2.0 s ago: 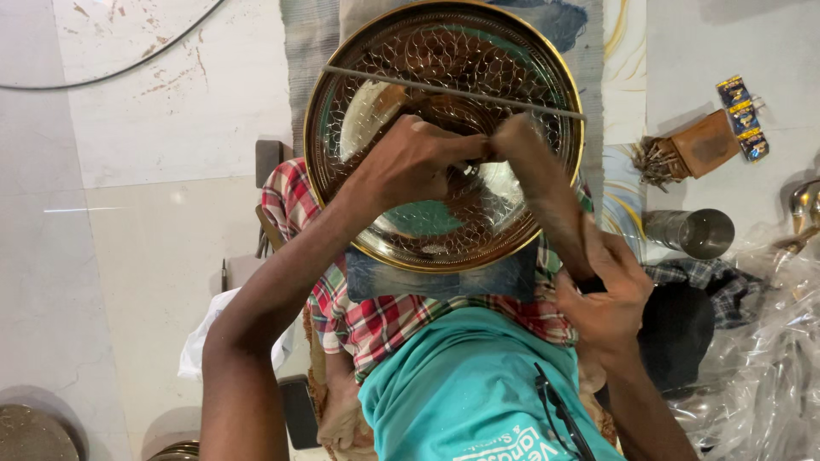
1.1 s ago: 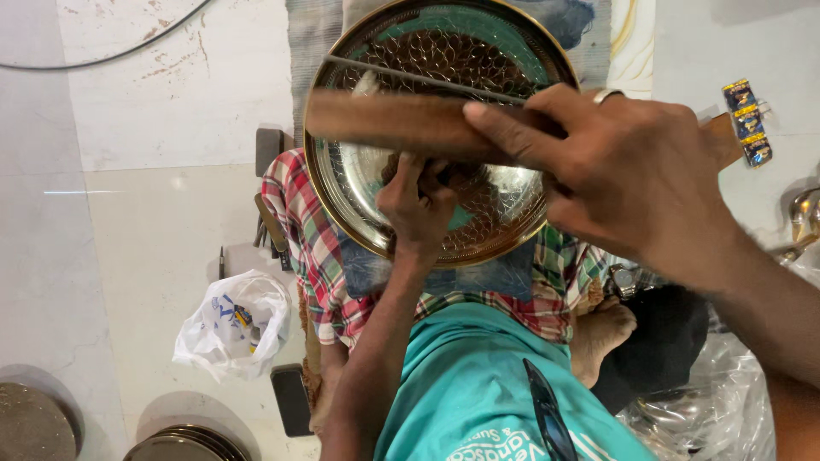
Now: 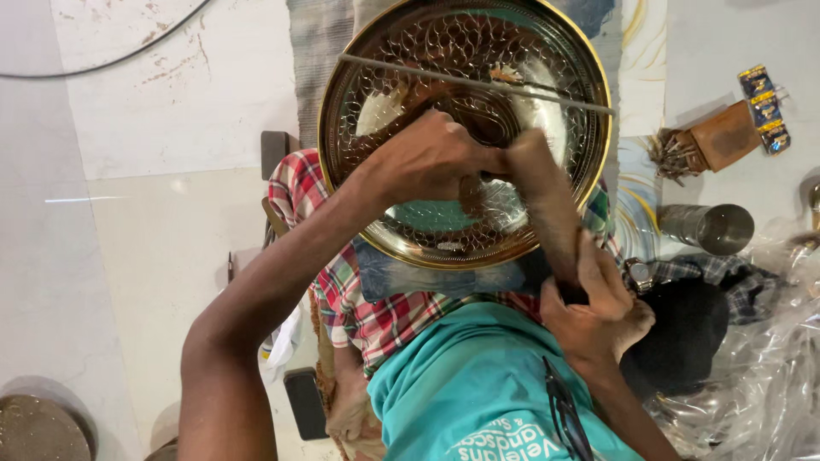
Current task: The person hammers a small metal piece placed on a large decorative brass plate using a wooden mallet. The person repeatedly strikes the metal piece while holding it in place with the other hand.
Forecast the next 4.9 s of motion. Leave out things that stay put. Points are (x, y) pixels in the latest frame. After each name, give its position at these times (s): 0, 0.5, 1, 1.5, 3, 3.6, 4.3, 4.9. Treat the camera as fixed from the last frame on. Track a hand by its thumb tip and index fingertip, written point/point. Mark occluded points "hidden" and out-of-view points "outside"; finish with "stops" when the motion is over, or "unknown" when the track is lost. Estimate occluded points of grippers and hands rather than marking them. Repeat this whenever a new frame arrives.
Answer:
wooden mallet: (548, 211) (614, 202) (526, 138) (428, 123) (528, 151) (505, 145) (428, 148) (485, 125)
small metal punch: (497, 170) (514, 159) (464, 152) (445, 178) (468, 150) (448, 171) (443, 190) (442, 164)
left hand: (476, 170)/(512, 159) (468, 162)/(515, 145) (439, 170)/(464, 141) (433, 176)/(435, 162) (436, 165)/(467, 141) (433, 172)/(451, 146) (431, 197)/(428, 172) (422, 173)/(439, 152)
right hand: (546, 282)/(582, 233) (571, 265)/(612, 215) (598, 210)/(598, 131) (543, 182)/(459, 108) (559, 235)/(567, 162) (589, 204)/(556, 126) (519, 184)/(435, 132) (570, 189)/(534, 115)

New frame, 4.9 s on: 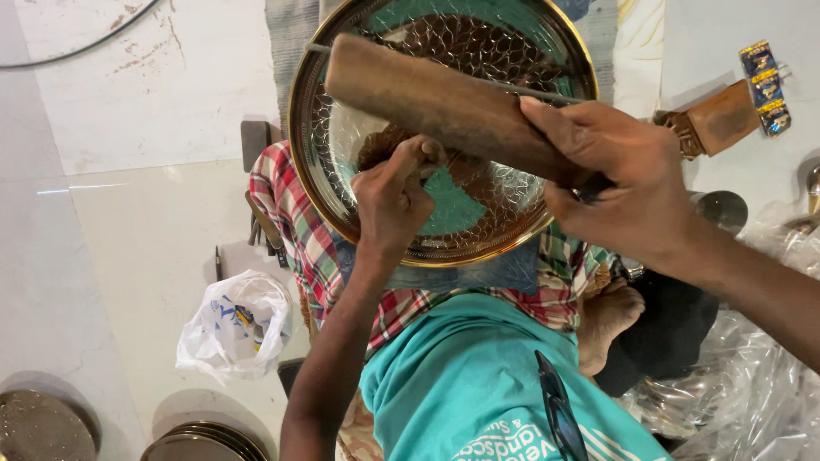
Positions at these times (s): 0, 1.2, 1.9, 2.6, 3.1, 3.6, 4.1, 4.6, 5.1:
wooden mallet: (468, 115) (465, 148) (461, 153) (551, 188) (429, 128) (420, 157) (478, 165) (483, 145) (533, 204)
small metal punch: (428, 154) hidden hidden (433, 171) (426, 173) (422, 167) (418, 160) (414, 152) (451, 151)
left hand: (408, 163)/(424, 142) (413, 188)/(412, 164) (422, 180)/(444, 165) (413, 169)/(426, 149) (424, 188)/(422, 160) (420, 198)/(413, 168) (427, 194)/(440, 175) (416, 163)/(408, 141) (411, 163)/(449, 140)
right hand: (558, 180)/(518, 105) (474, 172)/(399, 138) (553, 204)/(522, 135) (551, 255)/(578, 200) (539, 181)/(462, 124) (484, 173)/(403, 139) (555, 214)/(531, 146) (543, 230)/(539, 149) (537, 276)/(567, 218)

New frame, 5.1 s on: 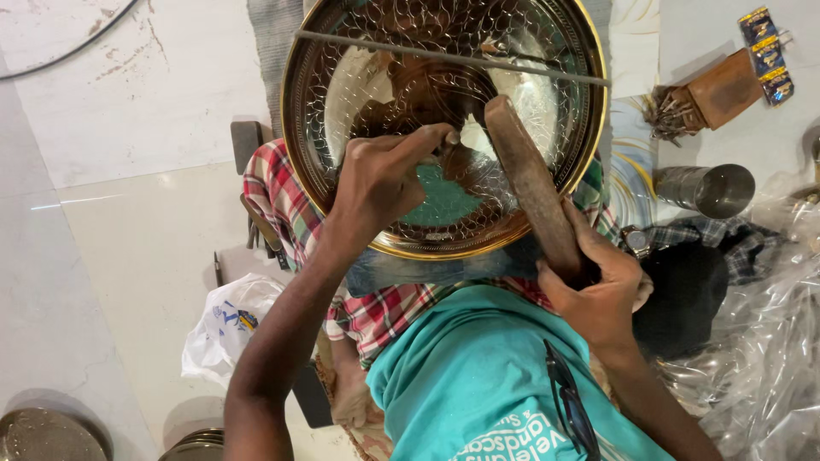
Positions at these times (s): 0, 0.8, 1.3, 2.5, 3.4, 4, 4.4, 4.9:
wooden mallet: (534, 190) (436, 110) (451, 135) (548, 195) (467, 142) (561, 235) (475, 155) (448, 143)
small metal punch: (447, 141) (420, 155) (419, 169) (479, 163) (481, 176) (483, 184) hidden hidden
left hand: (407, 155)/(445, 129) (404, 162)/(410, 132) (408, 165)/(422, 136) (443, 160)/(480, 152) (413, 174)/(435, 143) (432, 165)/(483, 165) (412, 175)/(429, 145) (406, 163)/(415, 148)
right hand: (542, 263)/(569, 202) (560, 175)/(500, 98) (549, 189)/(506, 110) (565, 257)/(599, 213) (554, 200)/(524, 128) (562, 274)/(598, 244) (567, 205)/(542, 138) (540, 201)/(489, 122)

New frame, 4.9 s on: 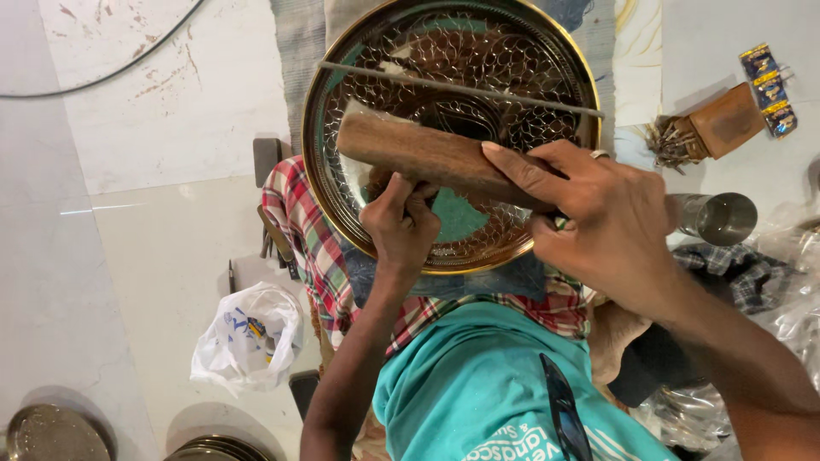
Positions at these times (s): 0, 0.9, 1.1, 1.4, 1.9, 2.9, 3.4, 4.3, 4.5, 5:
wooden mallet: (455, 164) (485, 153) (533, 190) (540, 205) (437, 144) (524, 139) (465, 146) (428, 150) (478, 152) (527, 198)
small metal punch: hidden (450, 180) (478, 187) (446, 179) (433, 186) (441, 167) (423, 178) (425, 190) (444, 180) (444, 168)
left hand: (416, 181)/(424, 167) (427, 195)/(448, 178) (435, 192)/(472, 182) (428, 185)/(457, 163) (422, 190)/(435, 171) (412, 186)/(441, 153) (410, 184)/(420, 163) (411, 195)/(425, 173) (419, 195)/(439, 179) (414, 188)/(444, 161)
right hand: (543, 222)/(494, 145) (544, 234)/(531, 162) (554, 251)/(567, 192) (555, 271)/(575, 209) (537, 186)/(477, 131) (562, 223)/(568, 156) (541, 209)/(506, 134) (523, 200)/(481, 138) (553, 230)/(542, 160) (557, 263)/(570, 200)

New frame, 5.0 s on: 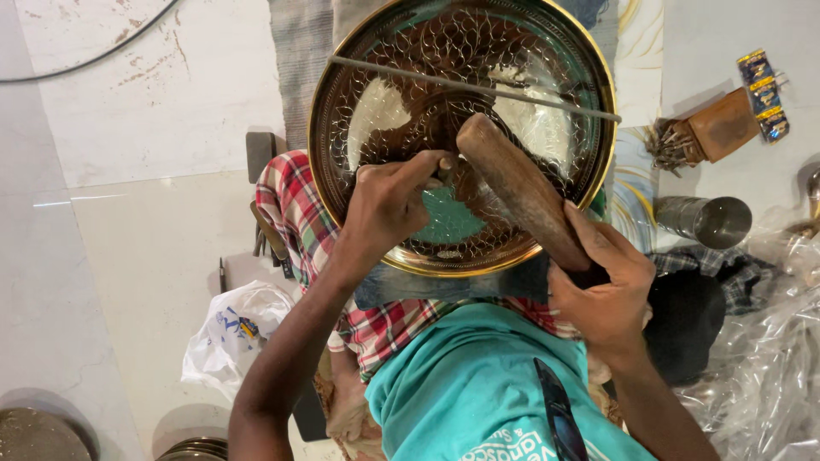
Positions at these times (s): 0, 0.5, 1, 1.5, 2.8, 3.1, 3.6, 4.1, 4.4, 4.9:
wooden mallet: (528, 199) (465, 155) (491, 160) (527, 208) (625, 168) (592, 191) (542, 141) (574, 242) (560, 249) (629, 125)
small metal punch: (445, 166) (433, 184) (430, 185) (449, 177) (472, 98) (483, 117) (469, 136) (504, 163) (500, 180) (482, 138)
left hand: (414, 186)/(445, 160) (417, 192)/(427, 181) (416, 199)/(432, 171) (412, 175)/(441, 165) (456, 114)/(481, 92) (439, 130)/(484, 102) (438, 138)/(481, 111) (457, 150)/(505, 150) (466, 155)/(510, 170) (443, 148)/(479, 123)
right hand: (556, 264)/(571, 202) (550, 210)/(522, 145) (549, 236)/(553, 160) (555, 273)/(578, 218) (568, 217)/(578, 199) (572, 252)/(597, 208) (593, 206)/(608, 130) (545, 280)/(584, 251) (541, 286)/(579, 258) (591, 208)/(626, 139)

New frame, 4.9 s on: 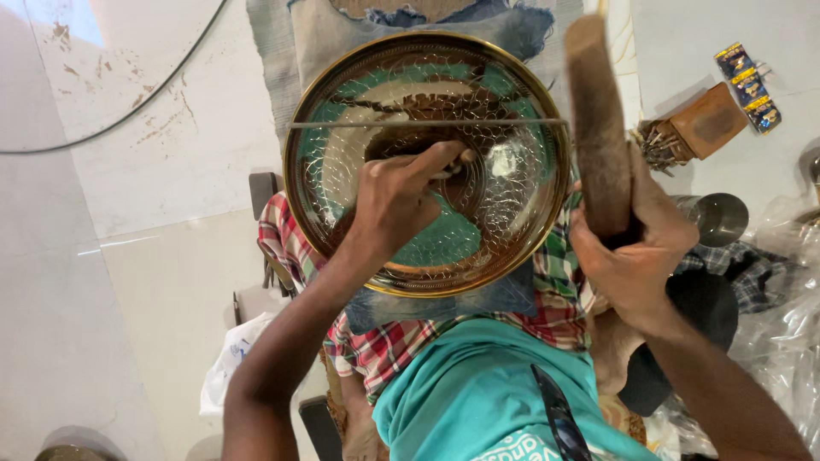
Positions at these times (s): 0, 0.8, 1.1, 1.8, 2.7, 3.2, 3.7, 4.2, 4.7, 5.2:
wooden mallet: (600, 134) (529, 167) (533, 172) (555, 255) (536, 156) (535, 198) (532, 197) (563, 255) (563, 227) (546, 221)
small metal punch: (464, 159) (431, 160) (453, 161) (486, 199) (435, 167) (443, 169) (455, 169) (484, 198) (468, 174) (470, 183)
left hand: (428, 172)/(458, 145) (414, 167)/(436, 144) (419, 177)/(454, 153) (436, 177)/(490, 183) (409, 188)/(432, 151) (408, 176)/(440, 160) (419, 176)/(454, 161) (432, 176)/(486, 185) (428, 179)/(468, 162) (426, 180)/(468, 171)
right hand: (575, 218)/(598, 148) (558, 233)/(569, 163) (579, 230)/(594, 168) (546, 293)/(581, 264) (583, 232)/(578, 160) (556, 262)/(570, 198) (575, 263)/(594, 207) (552, 298)/(586, 267) (553, 286)/(590, 236) (578, 275)/(598, 226)

